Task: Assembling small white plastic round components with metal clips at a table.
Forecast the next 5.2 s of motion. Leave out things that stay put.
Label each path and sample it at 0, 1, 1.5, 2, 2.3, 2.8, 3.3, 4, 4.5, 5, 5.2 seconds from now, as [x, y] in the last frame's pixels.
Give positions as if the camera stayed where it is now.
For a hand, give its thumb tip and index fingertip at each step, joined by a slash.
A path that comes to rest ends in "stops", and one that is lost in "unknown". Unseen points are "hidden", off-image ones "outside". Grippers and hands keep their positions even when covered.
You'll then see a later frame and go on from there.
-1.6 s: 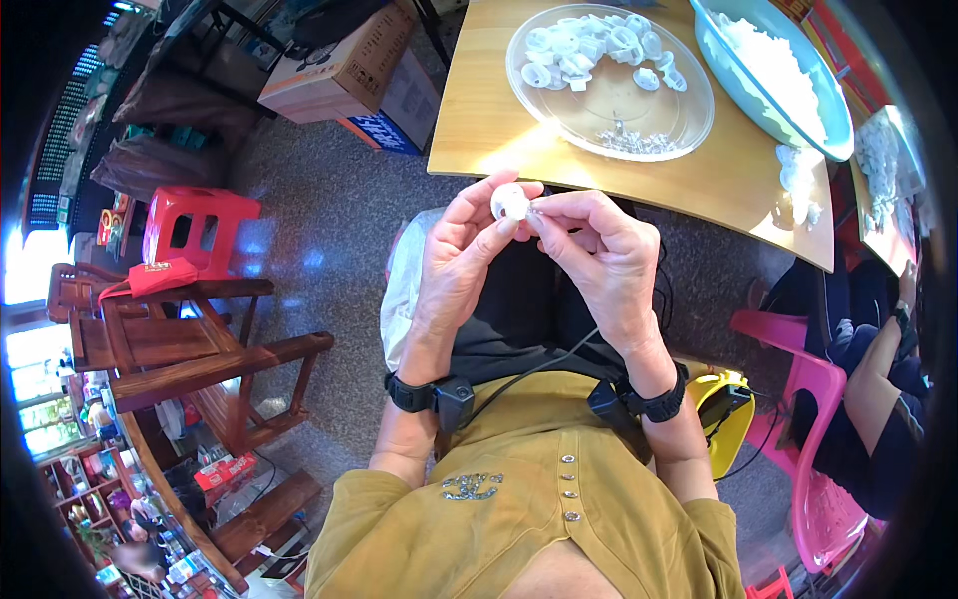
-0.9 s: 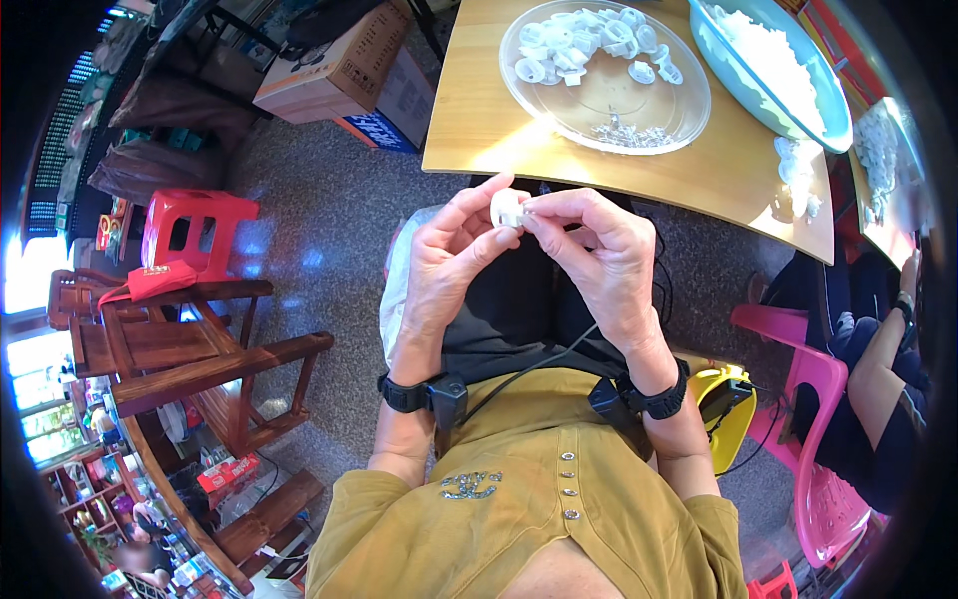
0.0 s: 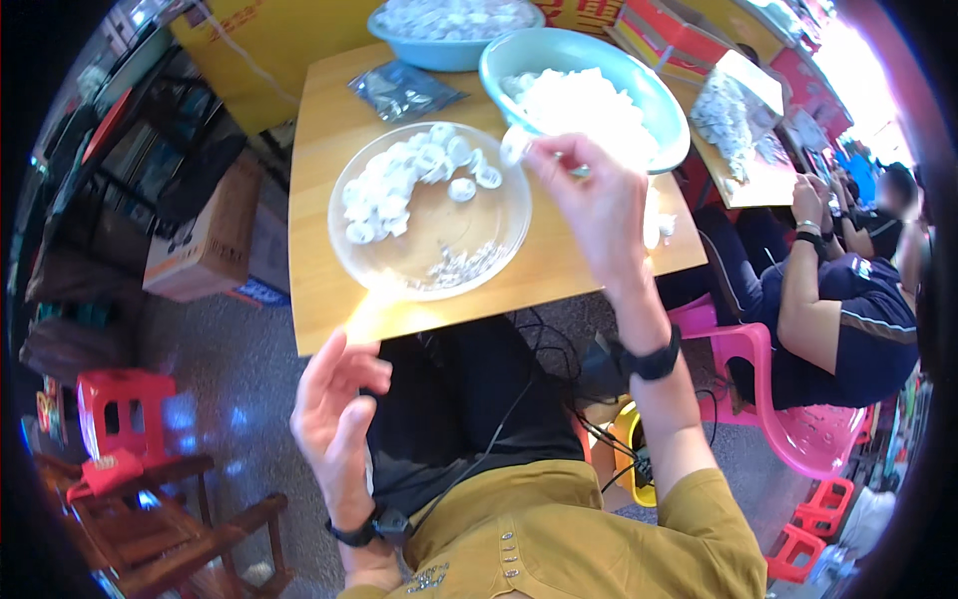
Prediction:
white round plastic component: [461, 190] [446, 196] [394, 388] [379, 394] [385, 390] [388, 397] [377, 388] [380, 407] [380, 405] [370, 386] [374, 386]
small metal clip: hidden hidden hidden hidden hidden hidden [385, 371] [385, 387] [387, 387] [390, 391] [387, 383]
left hand: [378, 409]/[338, 337] [470, 547]/[482, 530] [386, 390]/[395, 351] [368, 398]/[374, 363] [379, 393]/[382, 361] [381, 399]/[385, 370] [364, 381]/[375, 363] [369, 392]/[375, 385] [363, 395]/[373, 381] [385, 401]/[359, 353] [386, 400]/[361, 356]
right hand: [532, 161]/[538, 155] [453, 204]/[457, 189] [426, 373]/[418, 355] [412, 274]/[408, 267] [410, 271]/[403, 268] [402, 260]/[401, 260] [401, 372]/[382, 372] [405, 390]/[397, 377] [405, 393]/[397, 381] [406, 395]/[403, 385] [402, 390]/[398, 378]

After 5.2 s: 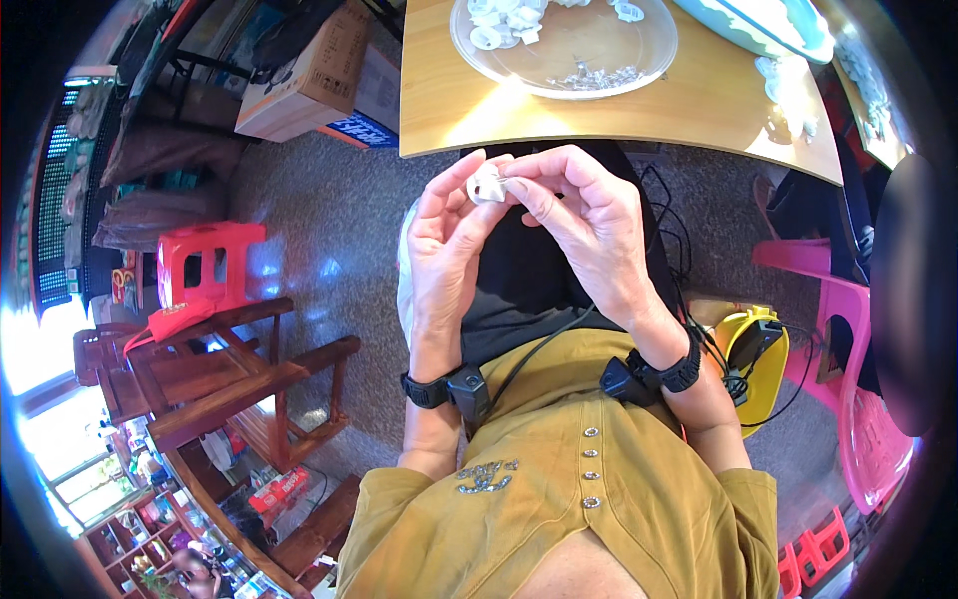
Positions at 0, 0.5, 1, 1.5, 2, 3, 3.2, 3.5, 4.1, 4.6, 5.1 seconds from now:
white round plastic component: [485, 184] [482, 185] [482, 183] [483, 183] [483, 186] [495, 196] [497, 194] [520, 189] hidden hidden hidden
left hand: [495, 205]/[475, 155] [487, 202]/[473, 156] [486, 201]/[473, 156] [488, 203]/[473, 156] [487, 203]/[477, 157] [509, 217]/[482, 161] [508, 222]/[485, 168] [531, 218]/[506, 162] [483, 162]/[488, 142] [484, 164]/[493, 149] [502, 65]/[508, 58]
right hand: [519, 189]/[516, 176] [515, 194]/[515, 180] [513, 200]/[514, 181] [515, 199]/[515, 180] [515, 200]/[516, 184] [528, 195]/[524, 185] [533, 191]/[525, 183] [542, 188]/[538, 177] outside [584, 71]/[596, 69] [572, 81]/[588, 76]

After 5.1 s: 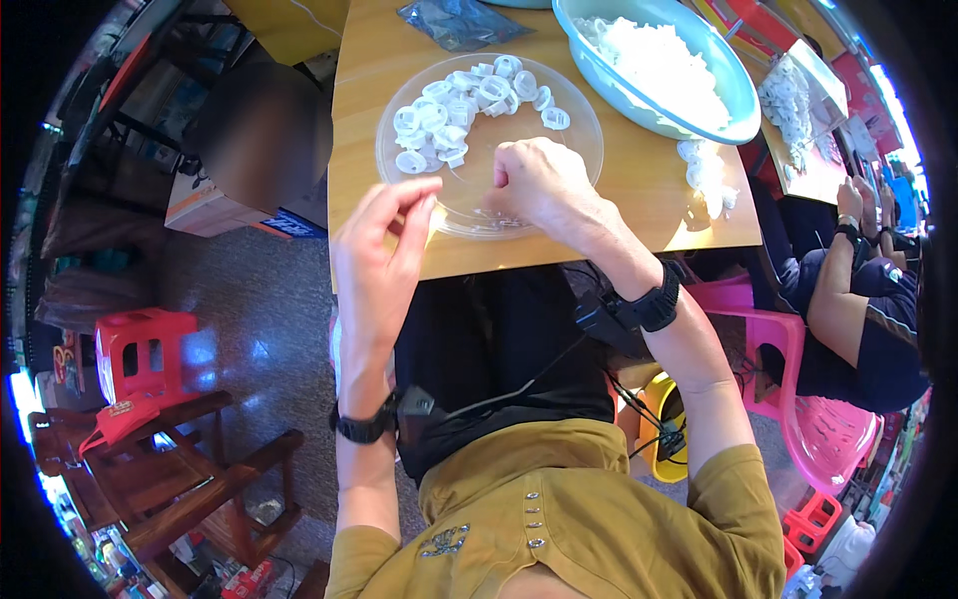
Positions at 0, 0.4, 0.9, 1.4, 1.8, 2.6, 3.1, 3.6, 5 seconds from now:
white round plastic component: [452, 154] [449, 145] [439, 201] [447, 325] [443, 337] [410, 319] [405, 330] [411, 326] [430, 336]
small metal clip: hidden hidden hidden [461, 301] [452, 321] [429, 322] [422, 332] [426, 328] hidden
left hand: [429, 203]/[434, 191] [455, 165]/[448, 158] [435, 211]/[433, 205] [439, 331]/[452, 303] [441, 336]/[448, 324] [411, 331]/[403, 285] [414, 341]/[384, 304] [426, 340]/[386, 301] [439, 355]/[415, 332]
right hand: [495, 197]/[511, 187] [505, 187]/[506, 183] [502, 179]/[503, 178] [487, 298]/[471, 285] [466, 327]/[464, 317] [447, 327]/[445, 315] [437, 337]/[438, 325] [442, 337]/[443, 325] [455, 333]/[450, 329]

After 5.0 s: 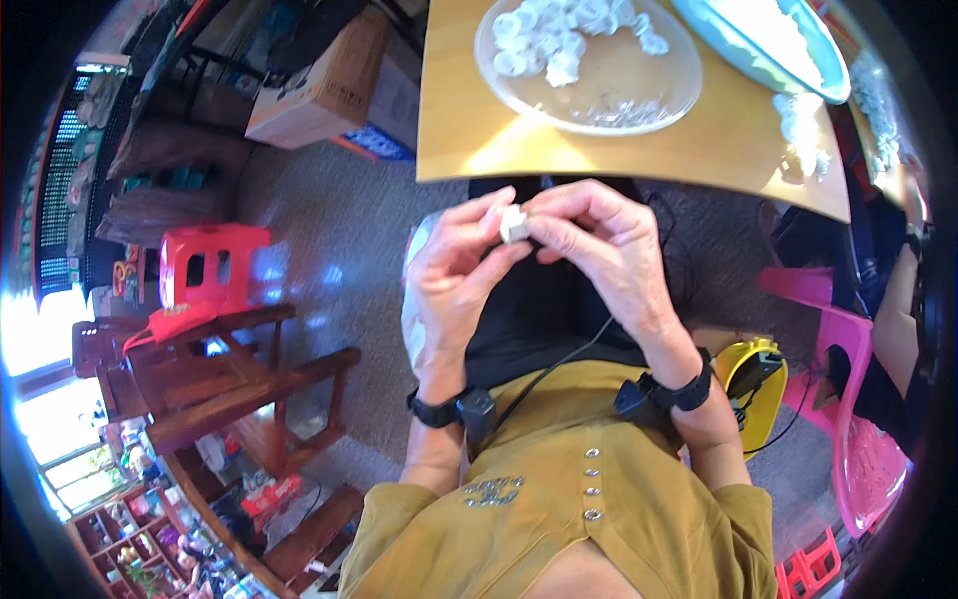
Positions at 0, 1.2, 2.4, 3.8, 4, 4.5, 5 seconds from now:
white round plastic component: [654, 43] [654, 43] [496, 212] [555, 211] [547, 212] [528, 210] [524, 215]
small metal clip: hidden hidden hidden [557, 178] [551, 180] [536, 192] [533, 204]
left hand: [519, 251]/[499, 219] [488, 197]/[495, 181] [494, 217]/[481, 184] [529, 200]/[556, 192] [521, 201]/[548, 194] [524, 211]/[525, 194] [533, 231]/[517, 185]
right hand: [541, 223]/[536, 219] [694, 22]/[702, 12] [598, 110]/[603, 103] [584, 169]/[572, 165] [577, 174]/[566, 171] [555, 192]/[553, 187] [549, 206]/[547, 194]

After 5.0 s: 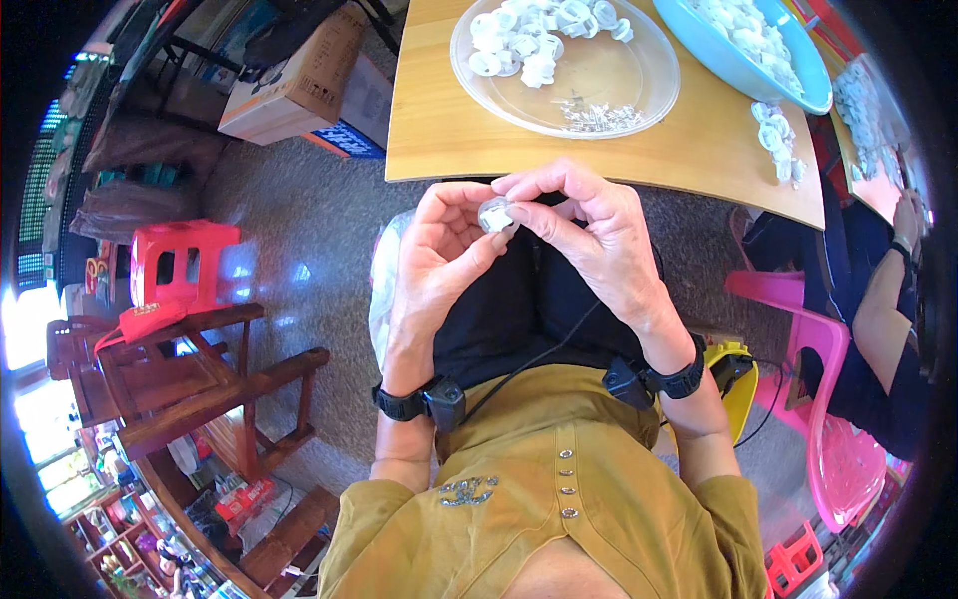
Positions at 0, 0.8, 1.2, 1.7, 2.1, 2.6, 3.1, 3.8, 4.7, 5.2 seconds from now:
white round plastic component: [495, 216] [482, 193] [481, 197] [480, 199] [486, 212] [508, 222] hidden hidden hidden hidden
white round plastic component: [621, 30] [621, 30] [621, 30] [621, 30] [621, 30] [621, 30] [621, 30] [620, 42] [504, 147] [469, 183]
left hand: [504, 232]/[488, 185] [472, 209]/[472, 166] [471, 212]/[474, 168] [476, 216]/[471, 171] [486, 236]/[472, 184] [520, 249]/[505, 187] [521, 168]/[515, 120] [504, 145]/[509, 125] [505, 165]/[487, 120] [464, 189]/[451, 151]
right hand: [521, 208]/[519, 195] [512, 208]/[513, 194] [508, 216]/[509, 201] [511, 215]/[514, 201] [512, 217]/[512, 205] [538, 225]/[533, 217] [756, 9]/[758, 8] [637, 47]/[629, 39] [554, 114]/[553, 128] [573, 107]/[578, 104]

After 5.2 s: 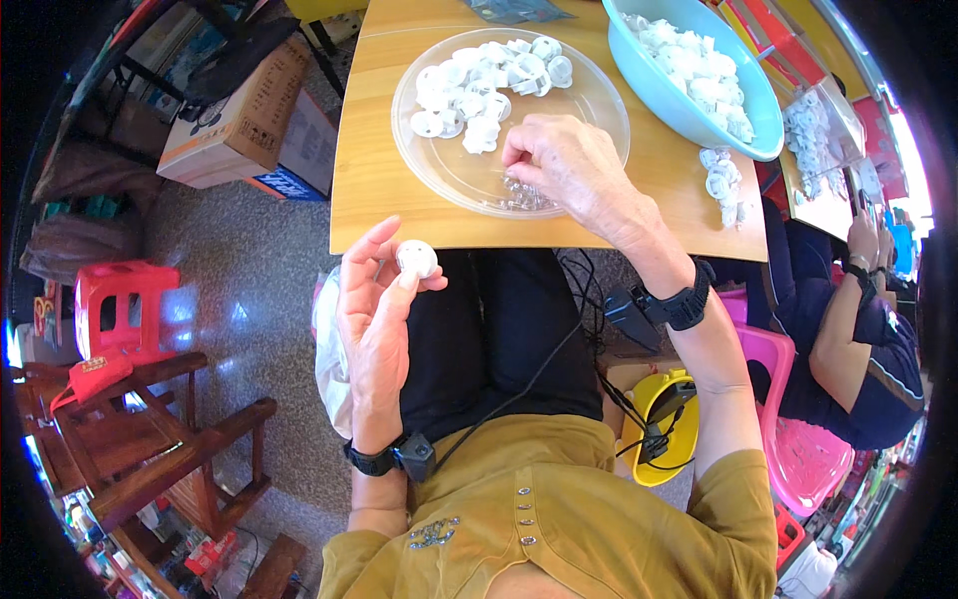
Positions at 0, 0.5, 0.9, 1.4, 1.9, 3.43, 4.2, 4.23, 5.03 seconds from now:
white round plastic component: [416, 259] [438, 277] [439, 291] [461, 289] [444, 297] [435, 300] [462, 298] [462, 298] [614, 117]
small metal clip: hidden [505, 203] [479, 287] [480, 289] hidden [455, 300] [478, 294] [478, 292] hidden
left hand: [412, 269]/[397, 225] [430, 288]/[442, 273] [463, 298]/[463, 277] [466, 307]/[462, 283] [460, 317]/[437, 262] [456, 319]/[432, 260] [472, 324]/[453, 262] [467, 324]/[451, 263] [476, 265]/[433, 177]
right hand: [519, 167]/[524, 163] [518, 193]/[526, 187] [504, 294]/[513, 288] [500, 301]/[499, 285] [473, 315]/[474, 304] [474, 308]/[474, 295] [493, 300]/[485, 287] [495, 297]/[485, 285] [642, 133]/[646, 126]

